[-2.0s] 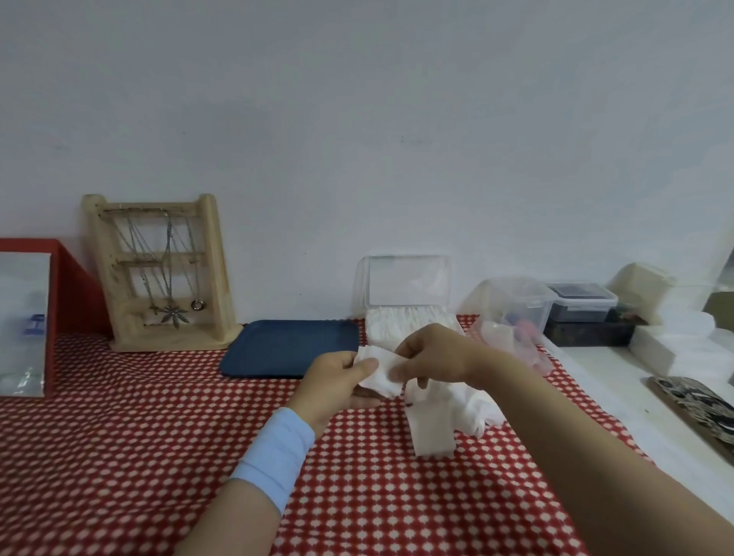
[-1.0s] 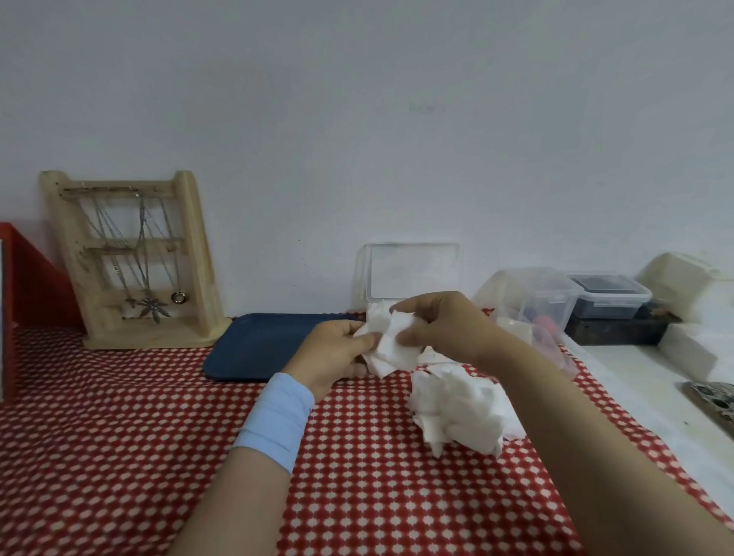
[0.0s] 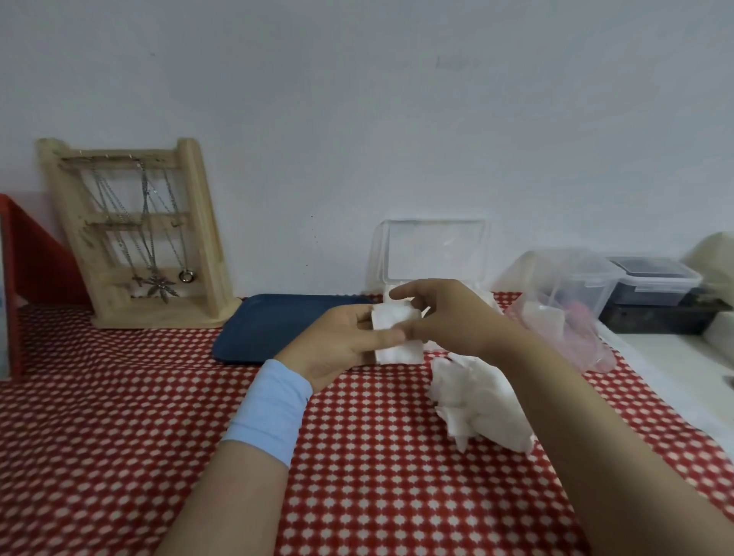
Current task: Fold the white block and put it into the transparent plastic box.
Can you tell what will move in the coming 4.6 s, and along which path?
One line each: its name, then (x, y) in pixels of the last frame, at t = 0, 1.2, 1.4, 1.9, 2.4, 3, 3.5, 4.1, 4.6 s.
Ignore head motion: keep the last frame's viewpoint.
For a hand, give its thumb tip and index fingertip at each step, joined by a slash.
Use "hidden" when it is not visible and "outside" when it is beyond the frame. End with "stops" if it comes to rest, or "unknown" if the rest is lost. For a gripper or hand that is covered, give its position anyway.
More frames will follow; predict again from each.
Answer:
stack of white cotton pads: (397, 332) (407, 333) (403, 327) (406, 325) (407, 322) (425, 315) (450, 286) (437, 301) (425, 309)
left hand: (402, 331)/(406, 321) (411, 338)/(408, 319) (406, 328)/(405, 317) (399, 311)/(409, 315) (390, 306)/(409, 313) (431, 341)/(416, 288) (435, 310)/(423, 314) (423, 309)/(428, 303) (421, 308)/(424, 288)
right hand: (394, 331)/(389, 298) (479, 388)/(469, 363) (464, 343)/(456, 330) (442, 309)/(424, 308) (403, 312)/(390, 275) (429, 309)/(422, 310) (455, 290)/(456, 287) (464, 308)/(465, 299) (443, 301)/(439, 320)

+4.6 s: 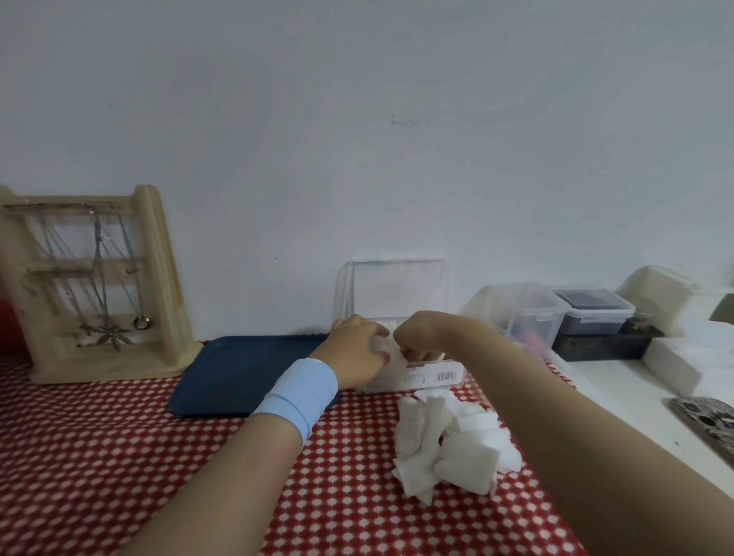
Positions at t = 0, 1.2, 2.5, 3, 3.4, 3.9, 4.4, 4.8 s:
stack of white cotton pads: hidden hidden (378, 390) (382, 386) (376, 372) (378, 375) (357, 374) (378, 389)
left hand: (386, 348)/(389, 327) (439, 412)/(417, 420) (377, 388)/(378, 371) (375, 404)/(375, 370) (365, 371)/(374, 369) (360, 363)/(375, 368) (345, 354)/(354, 358) (366, 370)/(383, 377)
right hand: (407, 340)/(404, 360) (460, 402)/(414, 397) (397, 366)/(396, 383) (398, 385)/(398, 370) (396, 368)/(394, 372) (380, 368)/(393, 371) (406, 384)/(412, 389) (377, 377)/(377, 377)

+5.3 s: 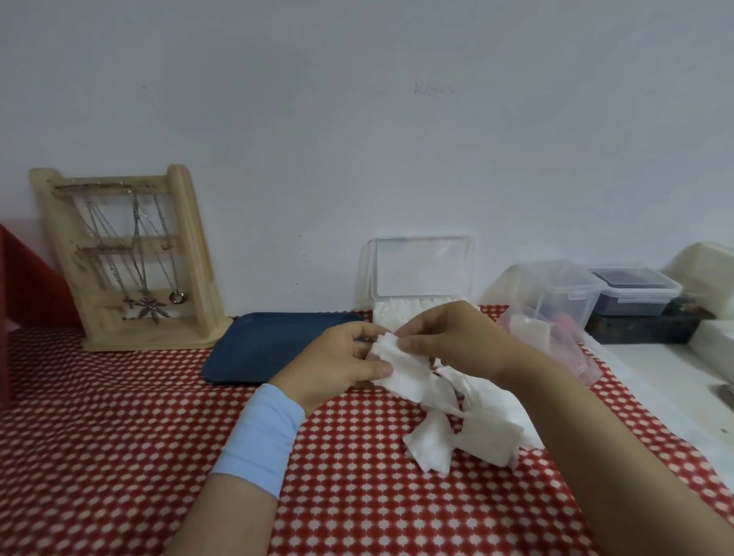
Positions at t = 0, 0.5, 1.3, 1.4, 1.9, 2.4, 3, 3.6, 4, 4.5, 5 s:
stack of white cotton pads: (399, 367) (394, 339) (393, 336) (389, 334) (394, 338) (380, 344) (396, 343) (386, 326) (388, 326) (375, 340) (380, 352)
left hand: (390, 370)/(391, 338) (382, 343)/(385, 325) (376, 327)/(384, 325) (374, 322)/(385, 320) (386, 338)/(386, 313) (382, 354)/(375, 327) (394, 322)/(398, 324) (379, 335)/(380, 323) (371, 298)/(389, 314) (368, 347)/(375, 333) (368, 337)/(379, 340)
right hand: (400, 341)/(395, 342) (438, 287)/(432, 298) (405, 307)/(404, 304) (401, 314)/(400, 309) (400, 326)/(394, 305) (441, 426)/(438, 407) (410, 357)/(419, 347) (406, 312)/(407, 315) (396, 319)/(409, 329) (433, 352)/(420, 353) (433, 386)/(428, 376)

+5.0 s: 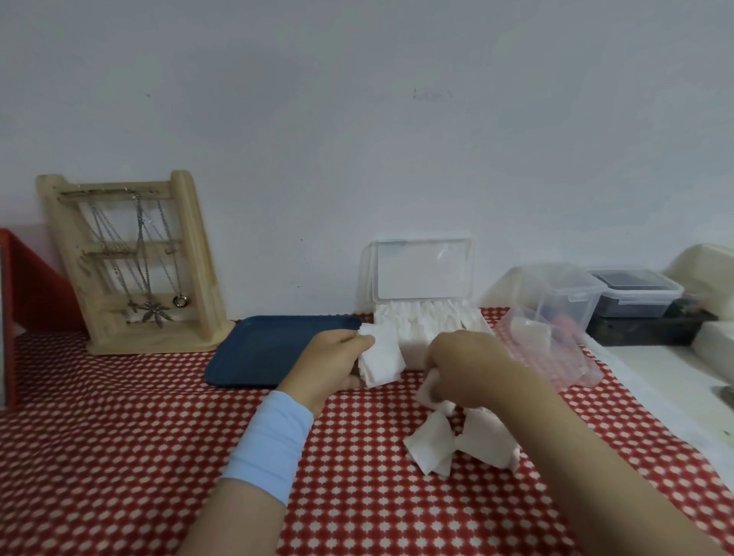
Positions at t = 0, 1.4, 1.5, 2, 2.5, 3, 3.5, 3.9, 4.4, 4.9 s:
stack of white cotton pads: (381, 354) (378, 352) (376, 353) (403, 348) (397, 339) (410, 356) (422, 347) (475, 275) (450, 320) (439, 331)
white cotton pad: (430, 444) (427, 433) (417, 391) hidden hidden hidden hidden hidden hidden hidden
left hand: (369, 340)/(380, 342) (376, 360)/(379, 344) (372, 353)/(380, 348) (384, 332)/(398, 337) (379, 330)/(388, 332) (390, 326)/(405, 341) (418, 367)/(407, 315) (443, 295)/(450, 298) (427, 332)/(434, 325) (421, 333)/(427, 314)
right hand: (434, 388)/(429, 378) (421, 442)/(412, 428) (401, 394)/(400, 386) (397, 336)/(408, 330) (400, 330)/(426, 333) (402, 352)/(417, 337) (413, 348)/(428, 353) (481, 280)/(485, 280) (450, 330)/(472, 320) (438, 311)/(453, 325)

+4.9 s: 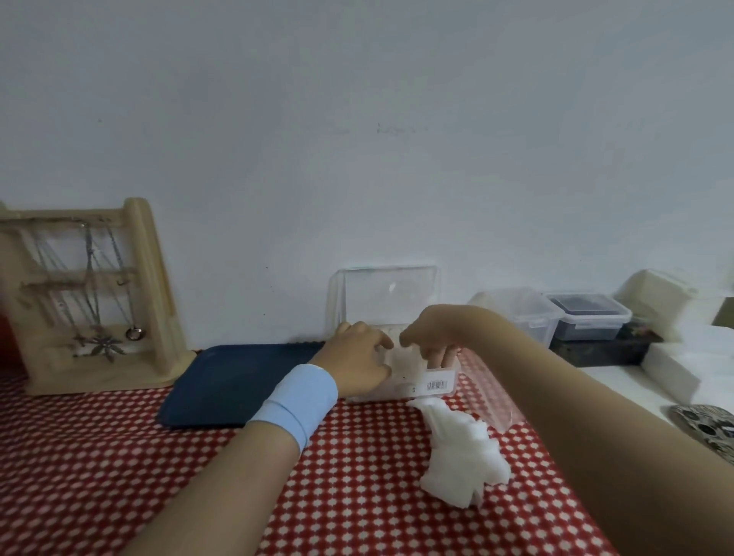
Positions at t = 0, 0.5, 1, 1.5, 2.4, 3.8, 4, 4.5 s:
stack of white cotton pads: hidden hidden hidden hidden (388, 386) (374, 368) (375, 376) (349, 383)
left hand: (388, 363)/(394, 342) (398, 369)/(395, 336) (401, 349)/(395, 324) (435, 408)/(430, 418) (372, 370)/(389, 389) (363, 402)/(373, 380) (366, 399)/(379, 378) (347, 385)/(354, 376)
right hand: (404, 340)/(419, 353) (406, 358)/(412, 359) (412, 349)/(408, 322) (456, 421)/(443, 395) (393, 378)/(399, 380) (385, 354)/(404, 366) (377, 372)/(395, 380) (396, 416)/(401, 405)

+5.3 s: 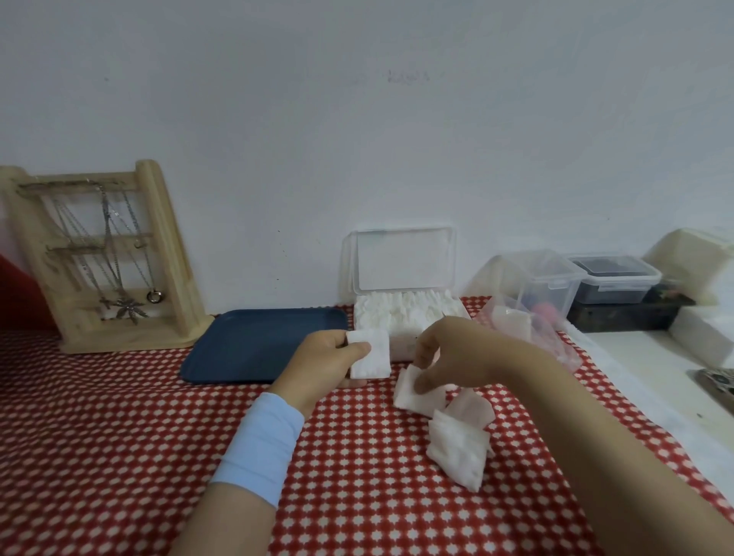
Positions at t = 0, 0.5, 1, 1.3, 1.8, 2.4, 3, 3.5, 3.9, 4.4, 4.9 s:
stack of white cotton pads: (369, 353) (394, 361) (393, 357) (375, 357) (363, 349) (391, 342) (387, 348) (382, 349) (397, 340) (398, 341) (434, 313)
white cotton pad: (419, 392) (419, 392) (419, 392) (419, 392) (415, 383) (398, 334) hidden hidden hidden hidden hidden
thin white cotton pad: (447, 373) (447, 373) (447, 373) (447, 373) (447, 373) (447, 373) (447, 373) (442, 360) (401, 338) hidden hidden
left hand: (366, 345)/(376, 344) (387, 345)/(397, 352) (378, 337)/(397, 348) (376, 365)/(381, 348) (359, 340)/(367, 340) (374, 334)/(389, 340) (391, 361)/(389, 345) (379, 339)/(384, 342) (380, 329)/(393, 334) (399, 342)/(400, 341) (417, 314)/(395, 285)
right hand: (413, 386)/(417, 371) (396, 351)/(391, 343) (388, 347)/(388, 328) (399, 347)/(402, 340) (410, 385)/(425, 373) (392, 332)/(413, 341) (447, 340)/(473, 355) (447, 363)/(447, 352) (395, 339)/(417, 348) (400, 346)/(413, 336) (427, 308)/(427, 307)

